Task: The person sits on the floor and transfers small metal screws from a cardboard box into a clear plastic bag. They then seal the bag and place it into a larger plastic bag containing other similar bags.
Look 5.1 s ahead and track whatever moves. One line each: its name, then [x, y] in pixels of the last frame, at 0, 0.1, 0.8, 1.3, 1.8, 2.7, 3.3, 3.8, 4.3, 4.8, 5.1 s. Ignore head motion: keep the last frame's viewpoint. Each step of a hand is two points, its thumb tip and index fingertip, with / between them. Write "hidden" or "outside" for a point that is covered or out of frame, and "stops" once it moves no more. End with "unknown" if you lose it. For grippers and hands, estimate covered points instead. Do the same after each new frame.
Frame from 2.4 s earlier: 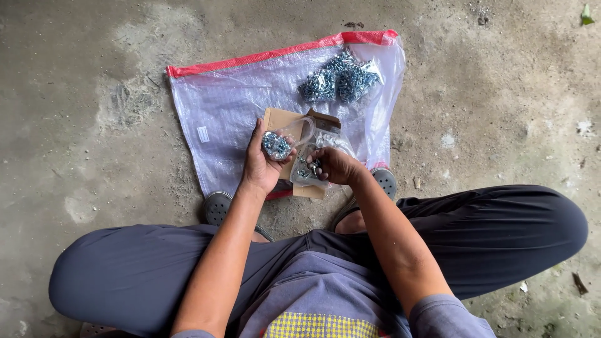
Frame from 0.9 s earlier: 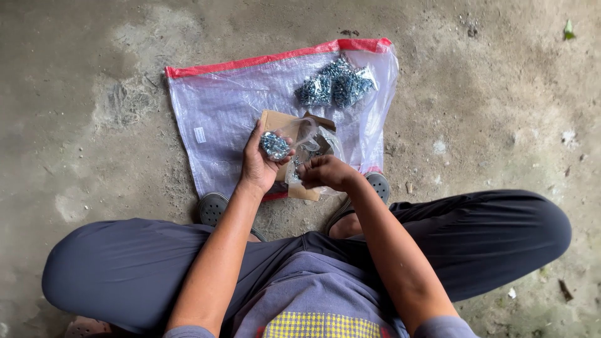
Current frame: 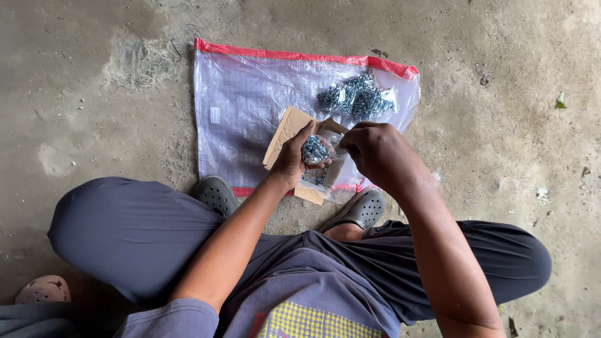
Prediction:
small clear plastic bag of screws: [316, 150] [314, 148] [319, 150] [321, 150] [300, 144] [291, 142] stops
left hand: [314, 121]/[321, 137] [310, 120]/[321, 138] [316, 119]/[326, 137] [312, 120]/[325, 140] [285, 107]/[303, 133] [275, 111]/[293, 131] stops
right hand: [347, 152]/[344, 152] [348, 156]/[346, 158] [344, 154]/[337, 152] [345, 154]/[333, 140] [314, 176]/[312, 174] [310, 177]/[304, 177] [313, 176]/[305, 173] [314, 178]/[311, 175] [316, 175]/[312, 166] [313, 175]/[313, 172] [308, 176]/[308, 171]

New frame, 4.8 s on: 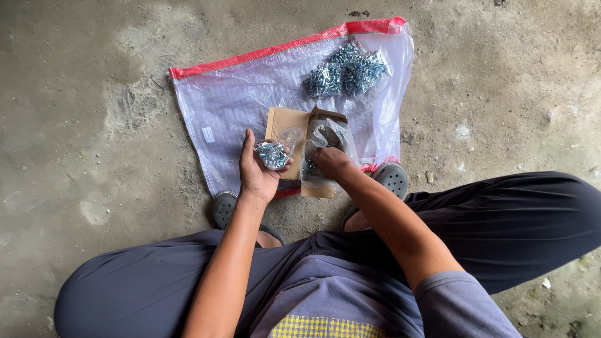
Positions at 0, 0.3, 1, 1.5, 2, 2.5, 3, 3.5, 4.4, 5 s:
small clear plastic bag of screws: [272, 155] [274, 152] [279, 150] [280, 149] [279, 151] [279, 153] [293, 145] [312, 131] [318, 145] [312, 151]
handful of small metal screws: hidden hidden [325, 164] [323, 160] [323, 163] [323, 166] [322, 169] [340, 165] [401, 128] hidden
left hand: [246, 130]/[272, 142] [247, 129]/[275, 140] [254, 125]/[280, 138] [255, 124]/[281, 137] [252, 128]/[279, 139] [252, 130]/[277, 140] [272, 119]/[296, 134] [293, 103]/[317, 121] [312, 128]/[325, 132] [306, 132]/[319, 139]
right hand: [323, 167]/[322, 164] [318, 169]/[317, 164] [322, 154]/[324, 157] [321, 143]/[305, 162] [316, 166]/[315, 164] [316, 171]/[313, 158] [314, 156]/[316, 162] [351, 155]/[334, 154] [391, 132]/[376, 131] [380, 138]/[370, 149]

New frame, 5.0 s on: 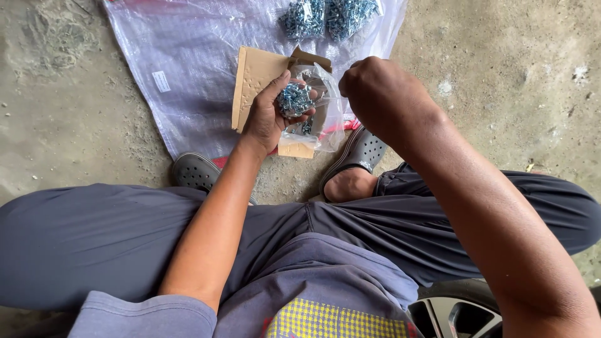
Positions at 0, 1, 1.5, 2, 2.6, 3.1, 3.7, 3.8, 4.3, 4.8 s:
small clear plastic bag of screws: [295, 100] [305, 101] [310, 100] [311, 104] [311, 104] [310, 104] [278, 104] [277, 103] [271, 109] [272, 99]
left hand: [288, 75]/[303, 85] [303, 102]/[315, 83] [317, 105]/[322, 85] [306, 90]/[325, 89] [303, 93]/[323, 88] [299, 91]/[320, 85] [256, 64]/[274, 76] [258, 62]/[278, 77] [244, 63]/[261, 73] [243, 59]/[262, 72]
right hand: [376, 84]/[363, 98] [340, 99]/[327, 97] [351, 98]/[332, 95] [351, 102]/[331, 99] [352, 101]/[331, 101] [349, 103]/[329, 94] [334, 123]/[333, 125] [308, 117]/[305, 117] [293, 127]/[292, 127] [306, 105]/[304, 107]

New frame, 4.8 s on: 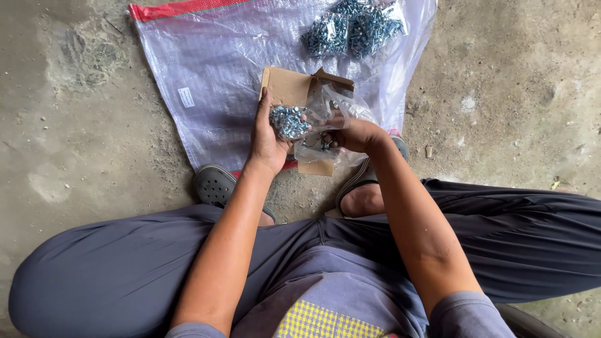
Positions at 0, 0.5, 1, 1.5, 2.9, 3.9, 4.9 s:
small clear plastic bag of screws: [289, 122] [289, 122] [289, 123] [281, 127] [298, 126] [304, 131] [273, 137]
handful of small metal screws: [327, 141] [330, 131] [331, 131] hidden [349, 129] hidden hidden
left hand: [263, 85]/[280, 96] [260, 82]/[284, 104] [260, 85]/[285, 107] [253, 90]/[278, 111] [278, 89]/[292, 102] [282, 91]/[303, 113] [236, 100]/[254, 105]
right hand: [322, 122]/[319, 124] [338, 114]/[318, 119] [340, 114]/[316, 118] [313, 133]/[319, 140] [340, 132]/[335, 126] [334, 144]/[322, 128] [312, 137]/[309, 128]

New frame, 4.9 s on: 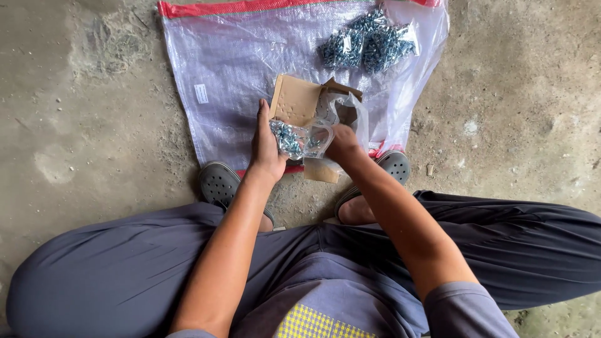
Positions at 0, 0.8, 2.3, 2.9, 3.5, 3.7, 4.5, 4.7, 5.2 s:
small clear plastic bag of screws: [288, 139] [295, 132] [298, 126] [300, 127] [300, 127] [299, 127] [294, 130] [294, 131] [299, 122]
handful of small metal screws: hidden hidden [340, 145] [343, 148] [342, 146] [342, 144] [350, 149] [353, 150] [358, 153]
left hand: [258, 100]/[272, 107] [275, 92]/[283, 96] [279, 86]/[292, 102] [281, 84]/[296, 107] [281, 84]/[294, 108] [281, 85]/[295, 109] [275, 88]/[288, 102] [274, 93]/[285, 104] [279, 83]/[288, 97]
right hand: [321, 145]/[318, 136] [329, 140]/[328, 141] [340, 137]/[331, 133] [358, 127]/[332, 129] [346, 143]/[331, 126] [349, 137]/[332, 126] [334, 133]/[339, 137] [335, 133]/[334, 139] [349, 136]/[348, 139]

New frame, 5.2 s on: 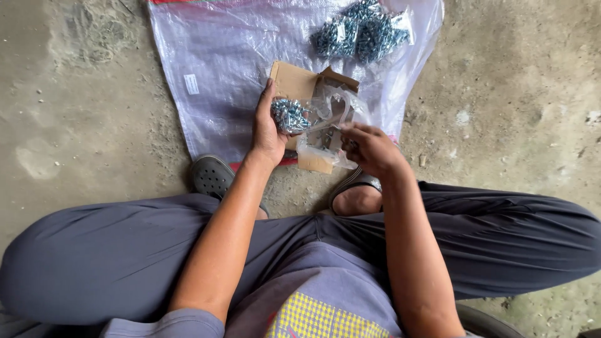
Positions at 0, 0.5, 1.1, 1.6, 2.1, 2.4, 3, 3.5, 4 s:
small clear plastic bag of screws: [291, 115] [311, 121] [315, 124] [322, 122] [397, 71] [448, 30] outside outside [436, 6]
handful of small metal screws: [351, 146] [368, 118] [337, 127] hidden hidden hidden hidden hidden hidden
left hand: [270, 76]/[280, 89] [299, 83]/[309, 88] [300, 84]/[317, 102] [303, 88]/[322, 103] [378, 111]/[379, 55] [453, 90]/[451, 31] [429, 19]/outside [426, 47]/outside [432, 41]/outside
right hand: [342, 129]/[341, 132] [371, 118]/[366, 118] [358, 131]/[346, 116] [353, 154]/[381, 113] [487, 57]/[495, 66] outside [417, 46]/outside [405, 35]/[423, 4] [407, 51]/[431, 14]

